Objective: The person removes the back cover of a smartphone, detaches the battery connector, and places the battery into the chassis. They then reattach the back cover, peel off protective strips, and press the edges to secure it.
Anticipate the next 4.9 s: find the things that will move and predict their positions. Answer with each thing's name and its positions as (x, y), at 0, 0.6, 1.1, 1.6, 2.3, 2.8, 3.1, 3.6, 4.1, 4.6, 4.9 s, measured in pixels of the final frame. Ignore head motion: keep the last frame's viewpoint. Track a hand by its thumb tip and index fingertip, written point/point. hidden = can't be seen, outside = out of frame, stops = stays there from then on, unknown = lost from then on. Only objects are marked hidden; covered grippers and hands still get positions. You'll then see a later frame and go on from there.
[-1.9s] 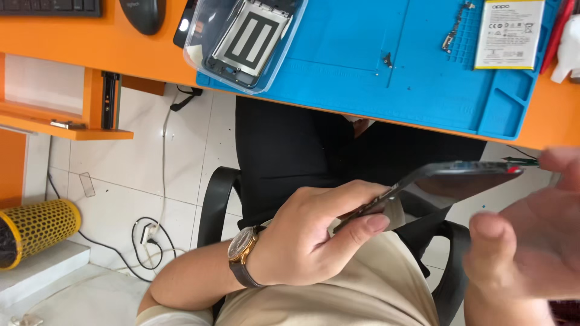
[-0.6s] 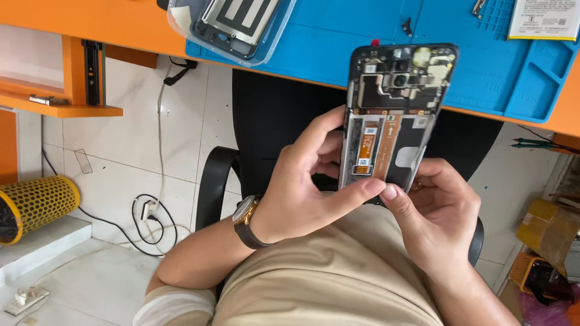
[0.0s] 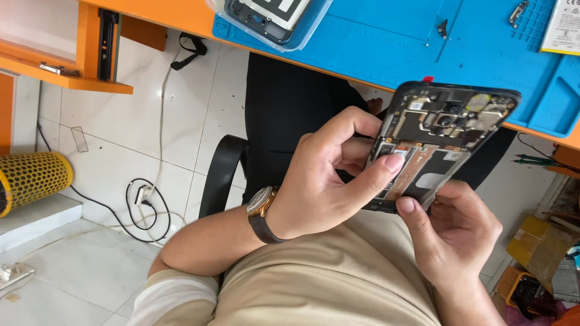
opened smartphone chassis with exposed circuit board: (431, 148) (439, 161) (449, 188) (443, 211) (460, 231) (441, 204) (446, 189) (448, 186) (456, 187) (478, 214) (497, 227)
left hand: (398, 161)/(386, 148) (399, 171)/(390, 167) (419, 202)/(406, 195) (405, 218)/(435, 202) (410, 236)/(410, 234) (419, 211)/(452, 153) (408, 197)/(439, 138) (413, 189)/(440, 135) (417, 207)/(451, 147) (415, 221)/(467, 190) (410, 227)/(477, 207)
right hand: (404, 202)/(419, 194) (401, 210)/(416, 196) (445, 206)/(508, 152) (434, 226)/(458, 193) (440, 245)/(458, 218) (463, 234)/(477, 214) (447, 212)/(441, 215) (446, 194)/(464, 198) (452, 200)/(461, 207) (446, 235)/(486, 174) (449, 241)/(474, 192)

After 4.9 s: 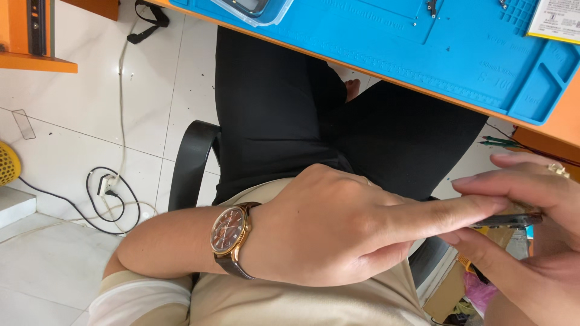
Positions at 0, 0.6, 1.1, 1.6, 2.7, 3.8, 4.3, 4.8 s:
opened smartphone chassis with exposed circuit board: (494, 220) (447, 199) (437, 162) (436, 158) (386, 139) (414, 98) (432, 108) (440, 114)
left hand: (404, 222)/(481, 204) (398, 213)/(457, 180) (406, 174)/(430, 110) (405, 170)/(417, 124) (369, 152)/(369, 90) (397, 120)/(390, 4) (406, 93)/(408, 59) (413, 95)/(410, 72)
right hand: (440, 233)/(468, 183) (419, 204)/(427, 169) (433, 175)/(513, 85) (415, 165)/(463, 124) (394, 138)/(434, 69) (426, 136)/(447, 103) (428, 159)/(465, 132) (433, 168)/(475, 138)

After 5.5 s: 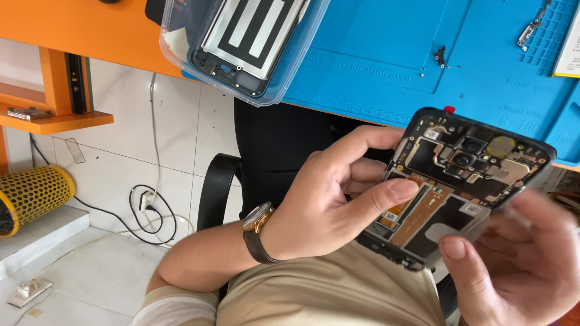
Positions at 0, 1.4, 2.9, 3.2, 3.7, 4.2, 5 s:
opened smartphone chassis with exposed circuit board: (446, 188) (411, 163) (428, 146) (430, 152) (438, 167) (429, 148) (423, 178)
white OPPO battery with yellow edges: (570, 45) (570, 45) (416, 186) (415, 189) (420, 199) (423, 185) (410, 210)
left hand: (409, 190)/(414, 148) (387, 181)/(386, 126) (407, 185)/(390, 108) (404, 183)/(391, 110) (421, 199)/(406, 132) (397, 170)/(405, 127) (381, 179)/(384, 161)
right hand: (451, 238)/(516, 187) outside (437, 184)/(456, 187) (494, 189)/(496, 173) (442, 191)/(462, 190) (462, 202)/(421, 187) (430, 217)/(428, 233)

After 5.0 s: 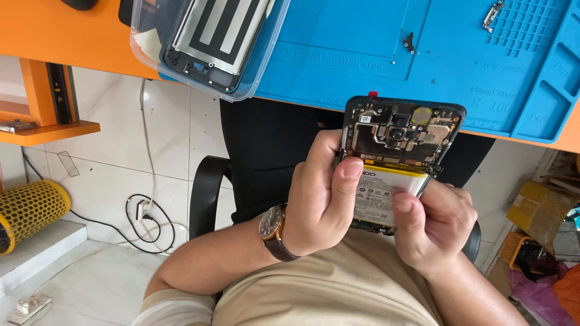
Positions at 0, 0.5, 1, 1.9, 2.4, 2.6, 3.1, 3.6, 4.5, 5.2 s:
opened smartphone chassis with exposed circuit board: (397, 163) (412, 183) (421, 203) (428, 210) (425, 193) (422, 191) (423, 190) (427, 198) (438, 217) (414, 201)
white OPPO battery with yellow edges: (385, 195) (397, 217) (401, 233) (406, 232) (405, 216) (403, 213) (401, 210) (401, 227) (412, 234) (400, 232)
left hand: (353, 165)/(359, 149) (377, 196)/(371, 170) (384, 216)/(379, 192) (390, 226)/(389, 194) (388, 217)/(384, 186) (389, 216)/(382, 184) (387, 215)/(382, 184) (383, 224)/(382, 191) (391, 237)/(390, 206) (378, 216)/(379, 198)
right hand: (407, 201)/(410, 218) (418, 216)/(409, 223) (451, 227)/(414, 220) (453, 232)/(437, 227) (438, 201)/(453, 203) (444, 196)/(449, 202) (441, 198)/(442, 202) (462, 235)/(470, 220) (436, 223)/(459, 207) (393, 209)/(440, 182)

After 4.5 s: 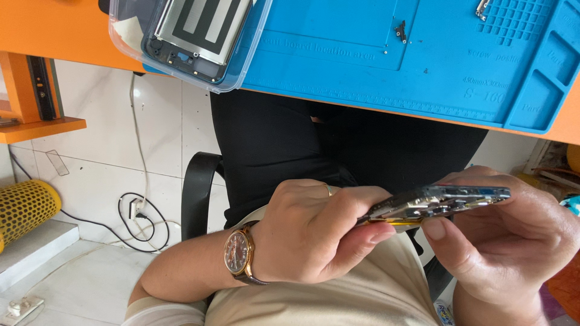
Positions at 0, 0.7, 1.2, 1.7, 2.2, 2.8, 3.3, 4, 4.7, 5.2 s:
opened smartphone chassis with exposed circuit board: (430, 206) (406, 192) (404, 196) (399, 191) (399, 176) (389, 160) (364, 188) (80, 147) (278, 207) (286, 156)
white OPPO battery with yellow edges: (403, 224) (392, 222) (384, 220) (360, 211) (381, 204) (381, 188) (350, 218) (96, 175) (265, 232) (286, 171)
black phone back frame with tape strips: (199, 25) hidden hidden hidden hidden hidden hidden (226, 35) (409, 91) (523, 127)
left hand: (383, 227)/(382, 196) (370, 207)/(371, 189) (372, 207)/(372, 187) (381, 208)/(360, 189) (373, 200)/(389, 158) (349, 194)/(361, 127) (277, 232)/(286, 167) (52, 182)/(61, 135) (239, 225)/(281, 172) (263, 161)/(282, 132)
right hand: (428, 213)/(451, 197) (385, 200)/(433, 172) (407, 219)/(455, 167) (397, 202)/(439, 166) (429, 174)/(452, 124) (394, 207)/(378, 169) (392, 238)/(384, 197) outside/(211, 6) unknown

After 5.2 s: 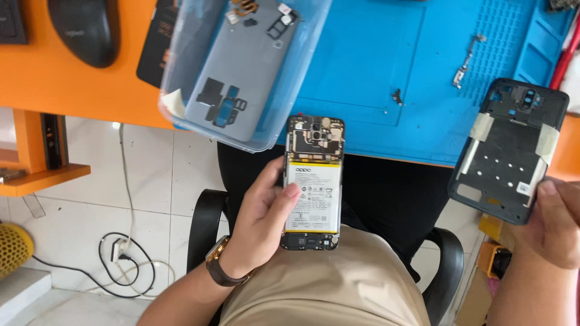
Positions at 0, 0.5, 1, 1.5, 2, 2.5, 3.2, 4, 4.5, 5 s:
opened smartphone chassis with exposed circuit board: (313, 183) (319, 169) (322, 168) (327, 165) (327, 164) (329, 162) (324, 167) (330, 169) (335, 165) (333, 172)
white OPPO battery with yellow edges: (313, 197) (320, 185) (323, 183) (328, 183) (327, 184) (329, 183) hidden hidden hidden hidden
black phone back frame with tape strips: (507, 150) (492, 144) (493, 133) (483, 167) (461, 207) (437, 198) (336, 167) (331, 168) (336, 165) (334, 172)
left hand: (294, 189)/(305, 161) (301, 178)/(316, 163) (307, 180)/(320, 164) (307, 179)/(326, 167) (304, 183)/(324, 170) (300, 183)/(321, 182) (297, 183)/(308, 198) (298, 187)/(315, 193) (305, 225)/(308, 240) (301, 230)/(301, 249)
right hand: (521, 189)/(544, 193) (481, 187)/(488, 167) (469, 207)/(518, 155) (493, 216)/(468, 207) (464, 233)/(462, 212) (447, 235)/(429, 217) (356, 225)/(374, 173) (355, 220)/(364, 193) (353, 217)/(358, 243) (354, 224)/(351, 246)

